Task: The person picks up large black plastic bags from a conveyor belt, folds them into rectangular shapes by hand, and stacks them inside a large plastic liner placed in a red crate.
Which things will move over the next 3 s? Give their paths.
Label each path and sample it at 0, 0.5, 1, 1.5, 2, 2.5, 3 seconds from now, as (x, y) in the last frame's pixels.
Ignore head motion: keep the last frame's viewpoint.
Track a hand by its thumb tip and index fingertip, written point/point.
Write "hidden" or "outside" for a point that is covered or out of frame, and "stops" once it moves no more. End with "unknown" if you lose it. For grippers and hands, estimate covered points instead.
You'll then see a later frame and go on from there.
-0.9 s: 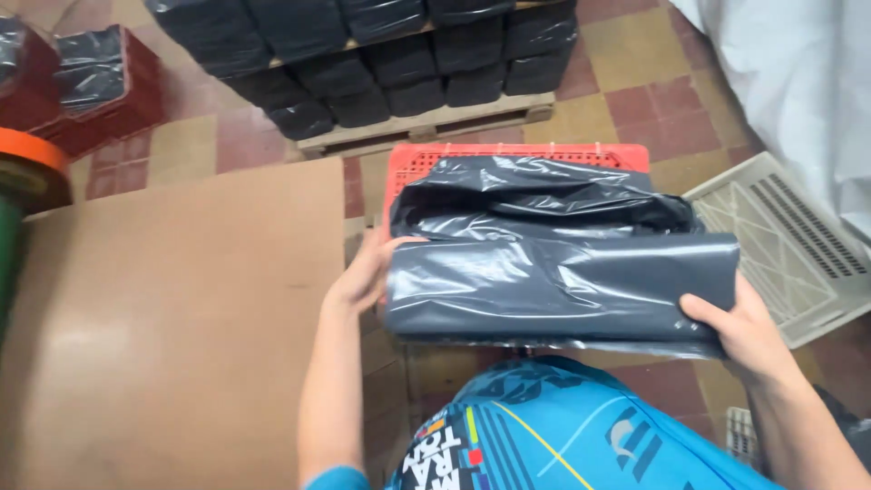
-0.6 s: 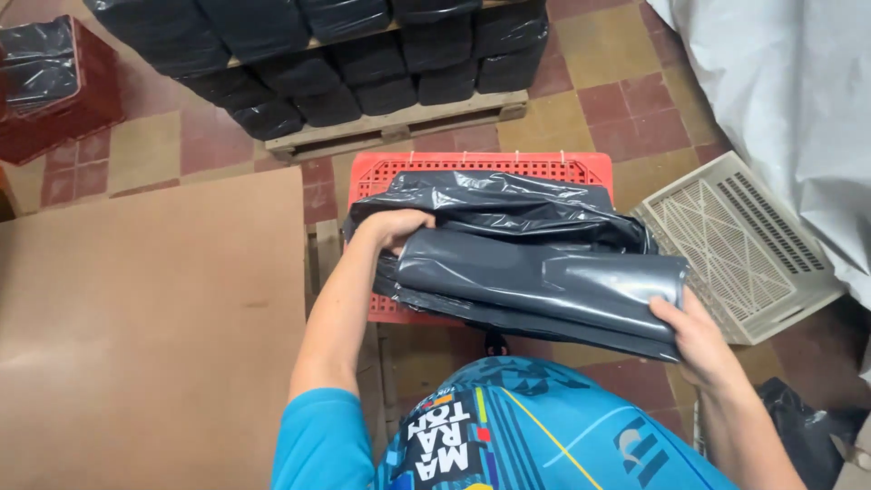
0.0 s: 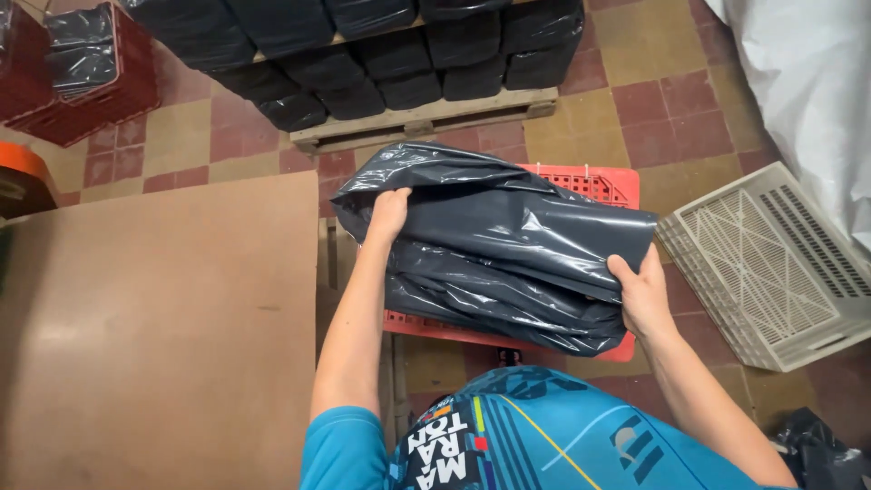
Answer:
folded black plastic bag bundle: (524, 238) (531, 238) (524, 232) (509, 232) (494, 235) (516, 238) (514, 234)
large black plastic liner: (476, 265) (475, 265) (477, 257) (475, 245) (473, 229) (511, 244) (529, 236)
left hand: (410, 199)/(408, 202) (425, 183)/(420, 184) (446, 166)/(442, 158) (510, 210)/(505, 187) (557, 264)/(550, 236) (605, 217)/(579, 197) (575, 230)/(551, 186)
right hand: (604, 257)/(621, 233) (625, 267)/(639, 240) (621, 262)/(618, 236) (583, 247)/(591, 209) (564, 248)/(556, 234) (616, 311)/(622, 243) (604, 288)/(615, 234)

